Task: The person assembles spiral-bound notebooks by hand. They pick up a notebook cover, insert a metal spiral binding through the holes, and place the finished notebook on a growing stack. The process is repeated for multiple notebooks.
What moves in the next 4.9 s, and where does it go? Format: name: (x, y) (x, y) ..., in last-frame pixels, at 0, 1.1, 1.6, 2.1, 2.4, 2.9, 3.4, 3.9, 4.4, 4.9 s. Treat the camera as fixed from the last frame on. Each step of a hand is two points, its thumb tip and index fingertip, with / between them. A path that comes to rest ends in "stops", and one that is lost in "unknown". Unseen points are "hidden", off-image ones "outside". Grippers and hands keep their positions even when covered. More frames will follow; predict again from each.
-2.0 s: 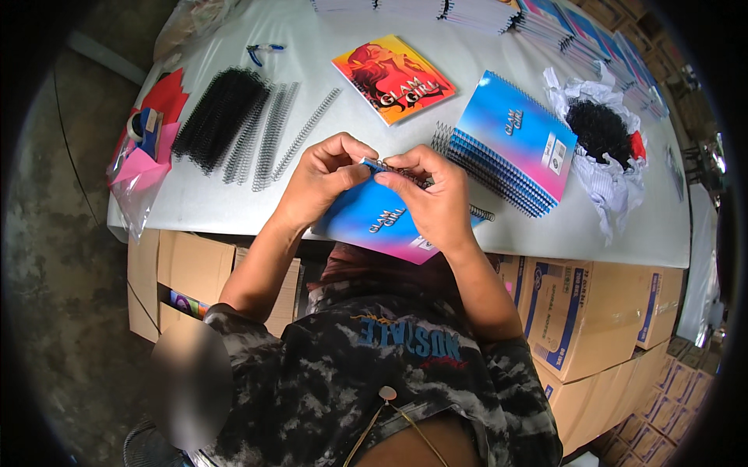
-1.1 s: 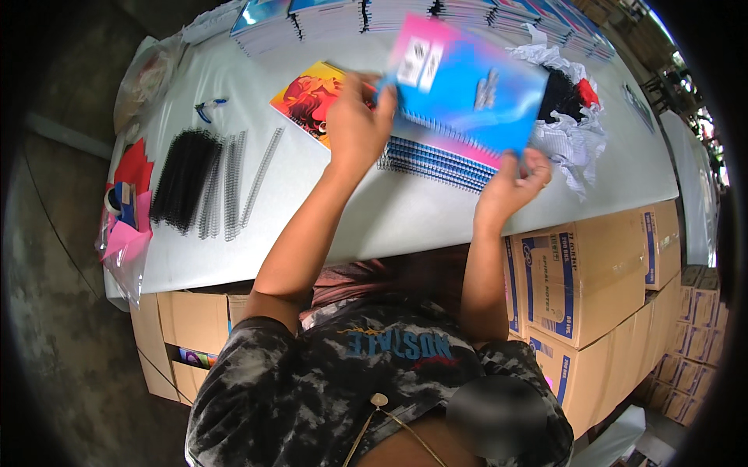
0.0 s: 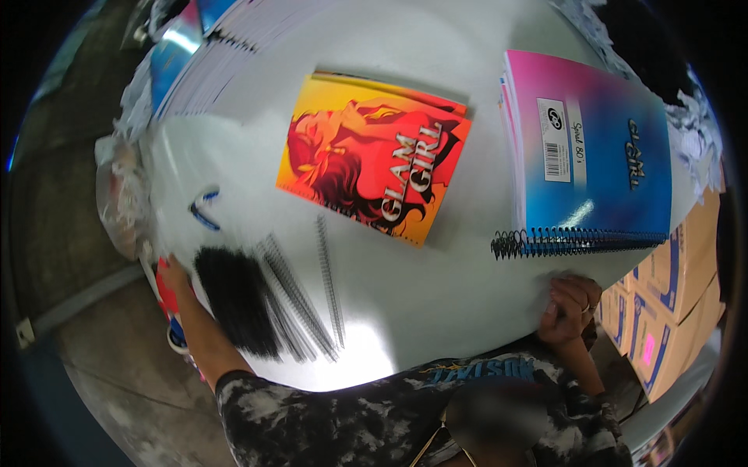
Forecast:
orange Glam Girl cover sheet: (374, 154) (374, 154) (374, 154) (374, 154) (374, 154) (374, 35) (386, 30) (387, 22) (354, 127) (352, 142)
red sheet: (166, 286) (183, 281) (190, 281) (198, 290) stops
left hand: (171, 257)/(161, 267) (195, 285)/(188, 281) (211, 292)/(197, 276) (250, 310)/(234, 302) (363, 318)/(341, 310) (440, 193)/(398, 159) (445, 188)/(410, 160) (442, 185)/(412, 154) (437, 198)/(416, 183) (409, 198)/(392, 179)
right hand: (553, 302)/(555, 292) (547, 295)/(547, 288) (542, 287)/(537, 282) (543, 279)/(538, 276) (581, 322)/(580, 321) (425, 51)/outside (434, 56)/outside (434, 31)/outside (394, 149)/(402, 87) (326, 188)/(300, 84)

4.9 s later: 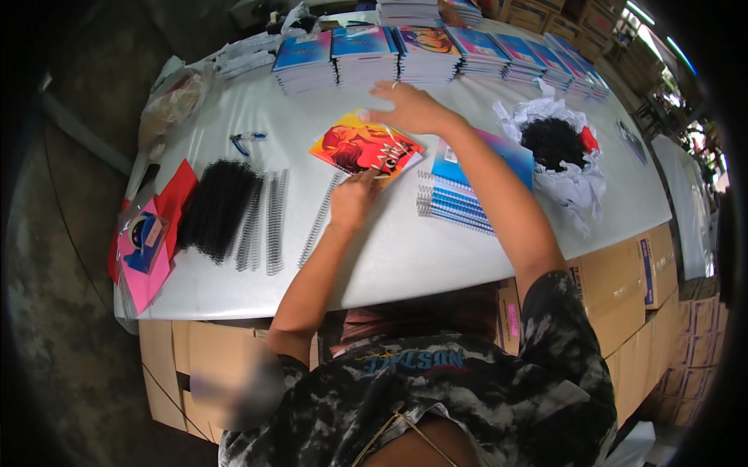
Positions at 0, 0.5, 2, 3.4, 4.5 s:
Glam Girl notebook with lined pages: (372, 154) (360, 155) (408, 232) (422, 229) (411, 238)
orange Glam Girl cover sheet: (365, 148) (359, 150) (404, 239) (415, 235) (404, 244)
black metal spiral coil: (318, 218) (318, 218) (318, 218) (349, 197) (329, 190)
left hand: (380, 185)/(376, 170) (355, 179)/(359, 165) (367, 237)/(366, 216) (348, 189)/(343, 212) (382, 263)/(360, 200)
right hand: (373, 122)/(380, 95) (458, 264)/(450, 231) (445, 250)/(449, 230) (458, 238)/(452, 221) (440, 256)/(433, 237)

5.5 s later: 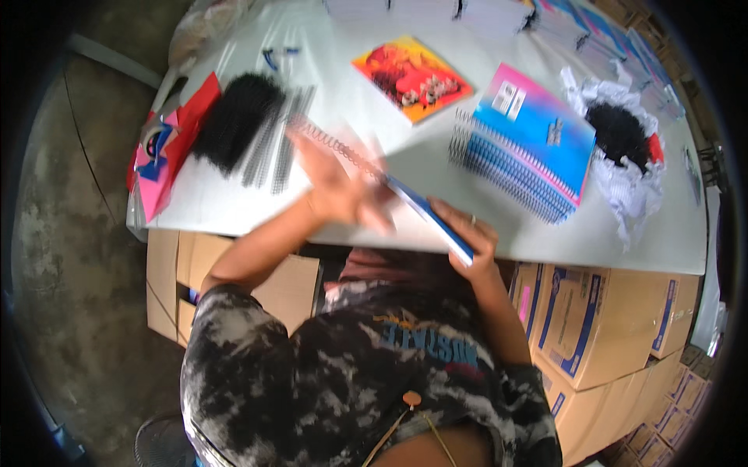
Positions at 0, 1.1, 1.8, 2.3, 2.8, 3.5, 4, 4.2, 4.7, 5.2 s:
Glam Girl notebook with lined pages: (411, 208) (411, 191) (404, 187) (396, 163) (373, 200) (453, 185) (546, 126) (550, 132) (542, 136) (540, 133)
black metal spiral coil: (333, 146) (357, 136) (378, 135) (393, 152) (362, 177) (493, 163) (561, 95) (565, 100) (560, 102) (556, 98)
left hand: (390, 239)/(377, 163) (404, 234)/(402, 160) (432, 219)/(422, 145) (426, 272)/(443, 214) (355, 198)/(362, 148) (431, 149)/(434, 127) (498, 95)/(485, 86) (488, 104)/(480, 115) (471, 101)/(463, 121) (439, 91)/(431, 81)
right hand: (438, 227)/(438, 204) (439, 214)/(437, 191) (428, 212)/(427, 188) (419, 214)/(432, 177) (371, 239)/(400, 144) (487, 176)/(509, 164) (591, 186)/(589, 171) (584, 188)/(589, 180) (568, 183)/(580, 192) (575, 202)/(591, 201)

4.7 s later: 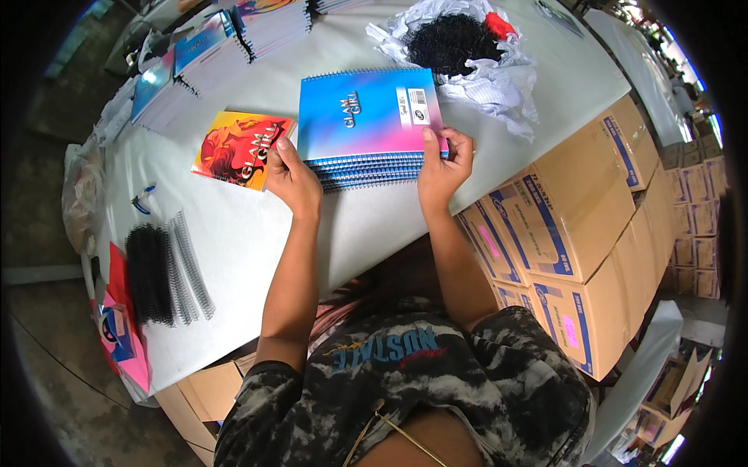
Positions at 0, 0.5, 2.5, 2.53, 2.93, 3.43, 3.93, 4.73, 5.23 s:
orange and blue Glam Girl notebook: (242, 148) (238, 148) (296, 228) (298, 229) (304, 230) (296, 229) (297, 221) (297, 224) (295, 233)
black metal spiral coil: hidden hidden (193, 270) (193, 270) (193, 267) (168, 261) (217, 225) (205, 234) (217, 236)
left hand: (284, 141)/(293, 161) (262, 149)/(253, 144) (262, 253)/(243, 228) (265, 251)/(247, 227) (209, 242)/(193, 238) (170, 257)/(167, 250) (211, 228)/(226, 239) (212, 231)/(208, 215) (226, 237)/(213, 226)
right hand: (422, 135)/(440, 132) (440, 146)/(455, 131) (330, 224)/(328, 211) (332, 224)/(329, 210) (342, 225)/(335, 213) (342, 218)/(328, 199) (341, 211)/(329, 193) (343, 218)/(327, 204) (347, 226)/(322, 216)

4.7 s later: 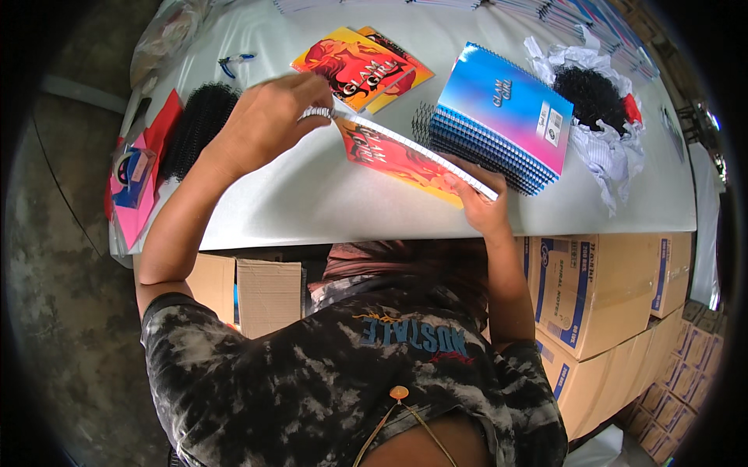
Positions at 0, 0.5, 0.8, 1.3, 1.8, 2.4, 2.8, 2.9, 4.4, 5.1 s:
orange and blue Glam Girl notebook: (409, 158) (403, 165) (399, 171) (382, 185) (379, 189) (382, 193) (368, 185) (372, 169) (330, 182) (367, 216)
black metal spiral coil: (310, 113) (322, 122) (327, 125) (260, 131) (290, 135) (312, 143) (318, 148) (344, 138) (331, 171) (398, 181)
left hand: (319, 115)/(324, 97) (329, 128)/(325, 109) (336, 135)/(332, 92) (356, 207)/(314, 125) (365, 225)/(317, 141) (373, 215)/(346, 139) (390, 239)/(367, 157) (392, 257)/(389, 180) (309, 228)/(289, 159) (349, 172)/(359, 160)
right hand: (448, 179)/(443, 157) (446, 188)/(434, 165) (445, 190)/(431, 167) (422, 205)/(415, 181) (418, 216)/(410, 188) (416, 207)/(404, 183) (405, 208)/(398, 185) (406, 202)/(403, 179) (317, 254)/(319, 145) (360, 182)/(369, 164)

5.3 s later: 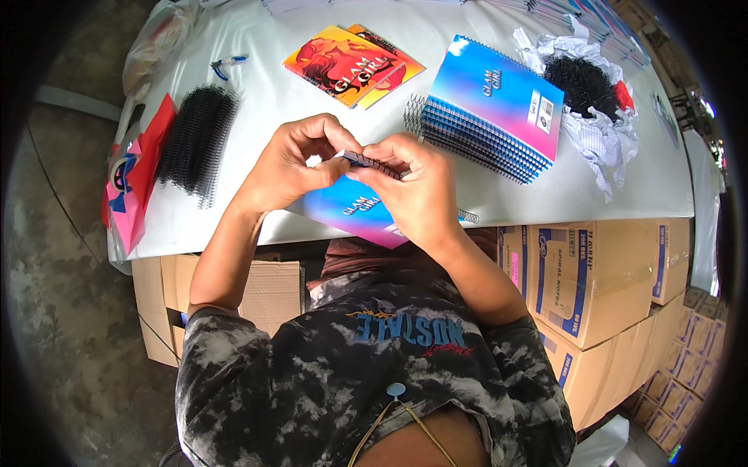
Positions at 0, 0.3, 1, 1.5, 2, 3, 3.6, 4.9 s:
orange and blue Glam Girl notebook: (360, 207) (391, 159) (500, 95) stops
orange Glam Girl cover sheet: (339, 65) (339, 65) (339, 65) (339, 65) (392, 24) (399, 25) (377, 7) (328, 58)
black metal spiral coil: (392, 173) (468, 131) (493, 127) stops
left hand: (342, 164)/(352, 154) (348, 117)/(326, 59) (427, 78)/(423, 80) (392, 95)/(368, 60) (420, 55)/(399, 39) (416, 53)/(369, 21) (359, 17)/(349, 9) (289, 69)/(275, 55)
right hand: (355, 175)/(365, 156) (447, 133)/(465, 121) (545, 142)/(558, 130) (521, 175)/(550, 162) (460, 188)/(462, 174) (456, 186)/(452, 176) (457, 188)/(454, 178) (452, 184)/(453, 169)

